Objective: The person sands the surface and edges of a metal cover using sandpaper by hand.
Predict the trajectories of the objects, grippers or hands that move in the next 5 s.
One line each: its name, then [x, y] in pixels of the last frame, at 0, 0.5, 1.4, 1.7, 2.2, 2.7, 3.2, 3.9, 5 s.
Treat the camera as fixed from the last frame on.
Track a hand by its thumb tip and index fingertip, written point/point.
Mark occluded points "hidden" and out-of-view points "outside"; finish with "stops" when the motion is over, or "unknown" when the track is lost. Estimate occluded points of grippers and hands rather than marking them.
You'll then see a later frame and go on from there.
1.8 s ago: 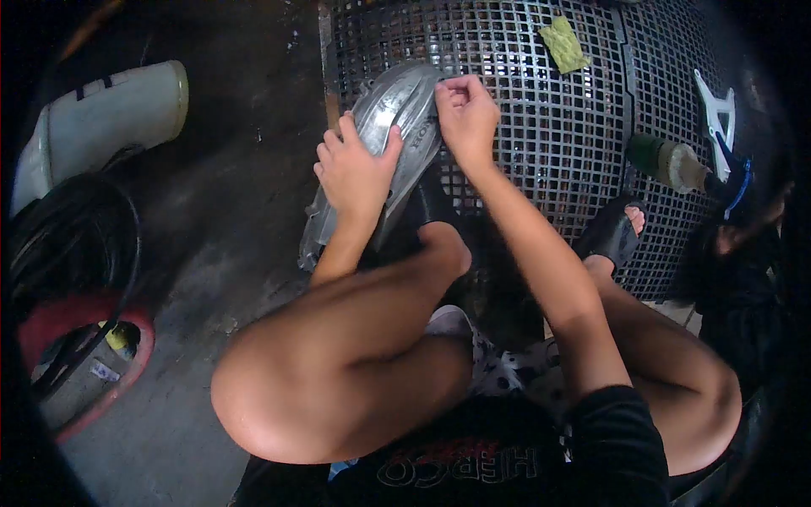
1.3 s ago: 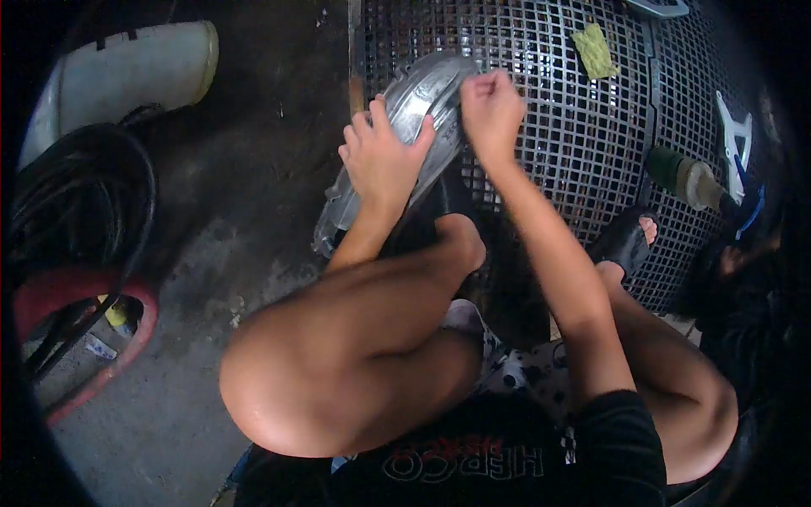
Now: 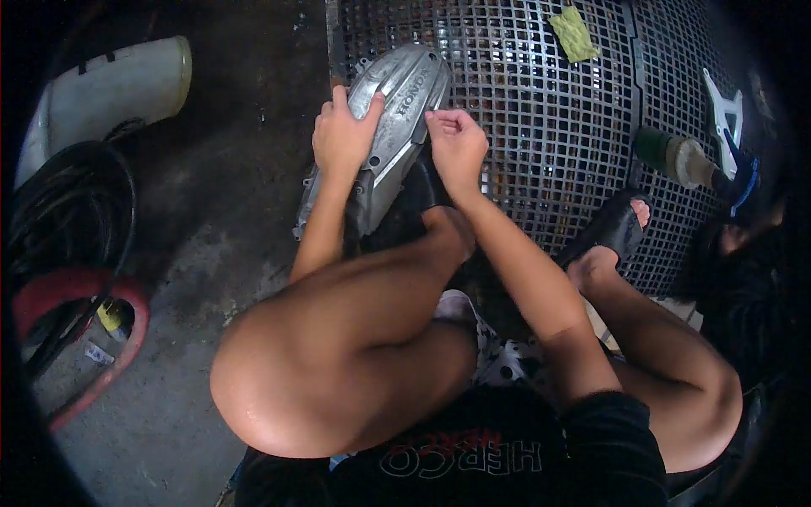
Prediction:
silver Honda metal cover: [380, 137] [379, 138] [380, 137] [384, 137] [407, 138] [405, 141] [418, 140] [427, 135] [419, 136]
small piece of sandpaper: [427, 115] [426, 108] [434, 77] [441, 119] [494, 130] [510, 126] [521, 127] [498, 92] [498, 60]
left hand: [380, 92]/[345, 90] [379, 92]/[345, 93] [378, 95]/[342, 94] [378, 90]/[338, 89] [420, 90]/[375, 113] [407, 66]/[397, 99] [413, 62]/[415, 93] [404, 89]/[387, 91] [446, 113]/[401, 72]
right hand: [431, 108]/[439, 113] [424, 104]/[433, 103] [437, 76]/[444, 83] [443, 111]/[449, 113] [500, 111]/[500, 113] [516, 111]/[515, 112] [535, 110]/[533, 115] [504, 90]/[509, 83] [503, 59]/[506, 55]

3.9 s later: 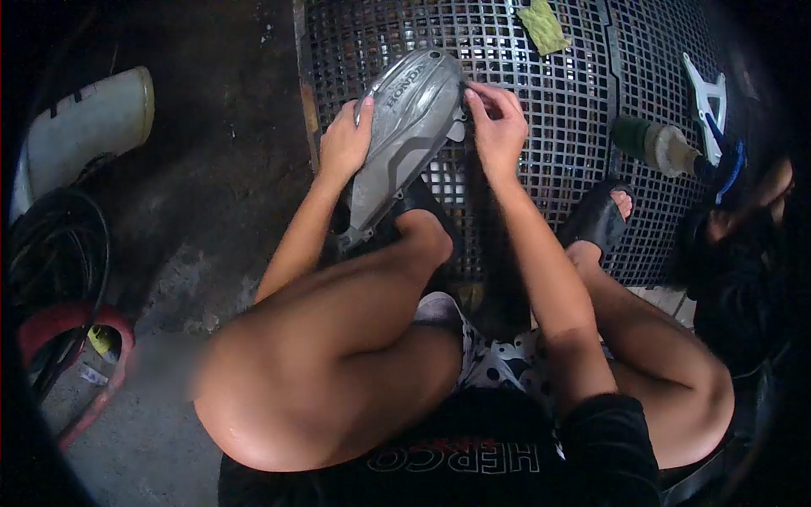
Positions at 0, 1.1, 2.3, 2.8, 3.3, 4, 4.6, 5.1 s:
silver Honda metal cover: [395, 139] [386, 142] [382, 140] [377, 135] [380, 135] [379, 143] stops
small piece of sandpaper: [465, 91] [464, 58] [455, 46] [440, 58] [434, 37] [464, 49] [447, 65] [437, 58]
left hand: [369, 95]/[355, 98] [412, 116]/[366, 78] [405, 109]/[361, 76] [429, 79]/[420, 61] [410, 100]/[372, 67] [439, 115]/[386, 65] [440, 114]/[391, 66] [439, 126]/[389, 67]
right hand: [471, 89]/[475, 81] [469, 57]/[473, 53] [460, 39]/[464, 34] [450, 54]/[449, 49] [446, 43]/[434, 26] [466, 41]/[471, 33] [458, 64]/[448, 54] [453, 64]/[440, 50]

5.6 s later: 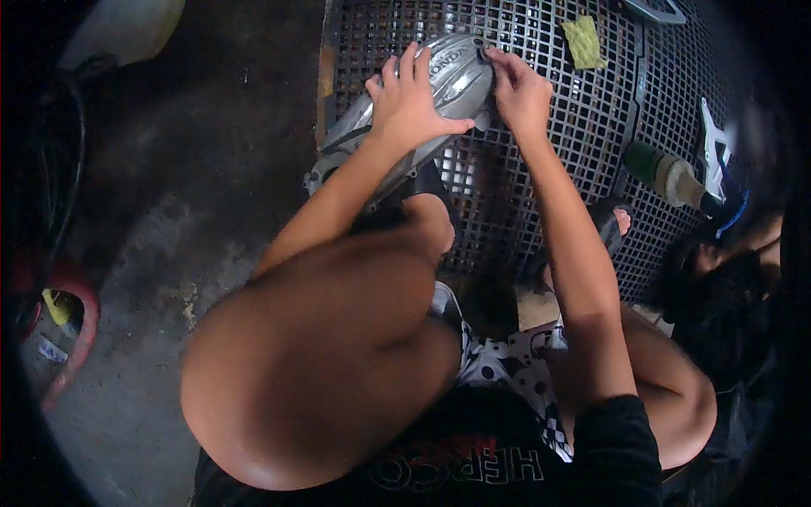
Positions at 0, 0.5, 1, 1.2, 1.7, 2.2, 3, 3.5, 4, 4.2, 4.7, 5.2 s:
small piece of sandpaper: [484, 55] [485, 57] [465, 69] [460, 75] [430, 109] [445, 88] [467, 91] [471, 72] [476, 75] [481, 74] [467, 56] [468, 57]
left hand: [466, 122]/[423, 43] [430, 140]/[408, 51] [432, 134]/[386, 54] [421, 151]/[363, 78] [425, 151]/[358, 88] [432, 149]/[362, 85] [435, 145]/[364, 84] [432, 140]/[364, 84] [369, 96]/[355, 106] [390, 111]/[349, 88] [396, 102]/[368, 82] [394, 102]/[373, 95]
right hand: [495, 53]/[491, 41] [496, 69]/[489, 55] [492, 83]/[470, 59] [486, 84]/[462, 64] [463, 117]/[431, 100] [475, 96]/[445, 80] [476, 114]/[469, 86] [475, 96]/[473, 69] [474, 85]/[485, 61] [478, 79]/[489, 64] [475, 73]/[472, 44] [474, 76]/[471, 49]

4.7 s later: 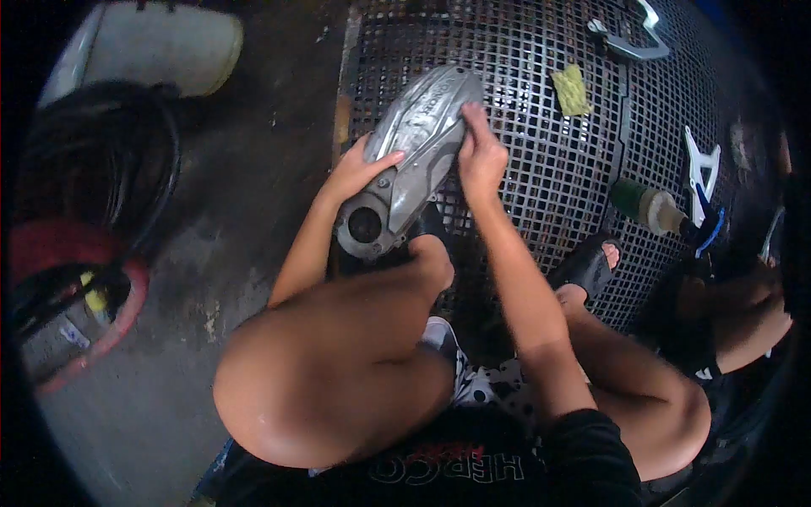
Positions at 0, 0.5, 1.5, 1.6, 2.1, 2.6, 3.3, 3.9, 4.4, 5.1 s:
small piece of sandpaper: [465, 112] [466, 112] [473, 78] [475, 79] [465, 107] [463, 99] [467, 99] [458, 120] [463, 117] [459, 73]
right hand: [472, 126]/[469, 101] [471, 130]/[468, 106] [481, 83]/[476, 68] [486, 91]/[480, 79] [471, 125]/[469, 101] [473, 120]/[467, 90] [478, 115]/[471, 93] [469, 140]/[462, 113] [469, 134]/[464, 111] [471, 90]/[464, 70]

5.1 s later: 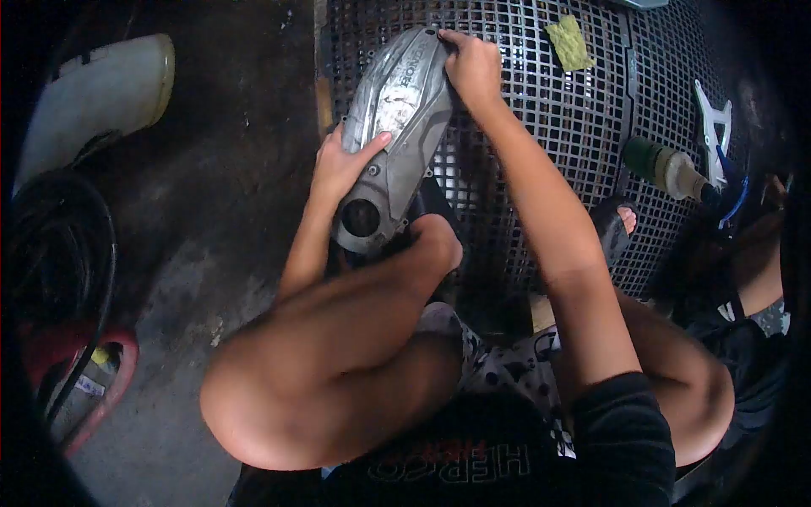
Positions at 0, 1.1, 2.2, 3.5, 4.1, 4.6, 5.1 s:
silver Honda metal cover: [393, 136] [393, 135] [398, 129] [405, 99] [424, 107] stops
small piece of sandpaper: [440, 35] [447, 33] [476, 106] [489, 110] [503, 67] [465, 58] [464, 40]
left hand: [391, 135]/[356, 125] [394, 137]/[335, 120] [383, 156]/[343, 113] [398, 103]/[337, 84] [423, 115]/[364, 93] stops
right hand: [456, 53]/[445, 32] [460, 37]/[447, 24] [484, 108]/[489, 93] [495, 101]/[497, 95] [500, 61]/[503, 50] [476, 80]/[465, 53] [479, 61]/[467, 37]

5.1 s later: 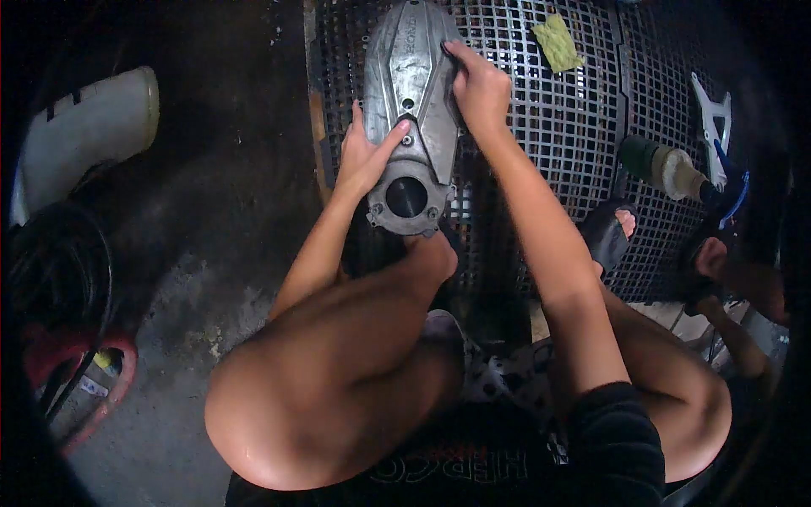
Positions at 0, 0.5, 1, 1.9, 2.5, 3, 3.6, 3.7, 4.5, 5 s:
small piece of sandpaper: [446, 47] [451, 62] [452, 35] [438, 63] [425, 119] [423, 76] [431, 92] [430, 107] [424, 114] [421, 115]
right hand: [463, 66]/[449, 43] [463, 80]/[450, 54] [467, 49]/[456, 30] [459, 86]/[437, 55] [451, 137]/[425, 107] [443, 82]/[430, 67] [450, 104]/[433, 85] [449, 119]/[431, 102] [445, 127]/[429, 109] [451, 119]/[428, 114]

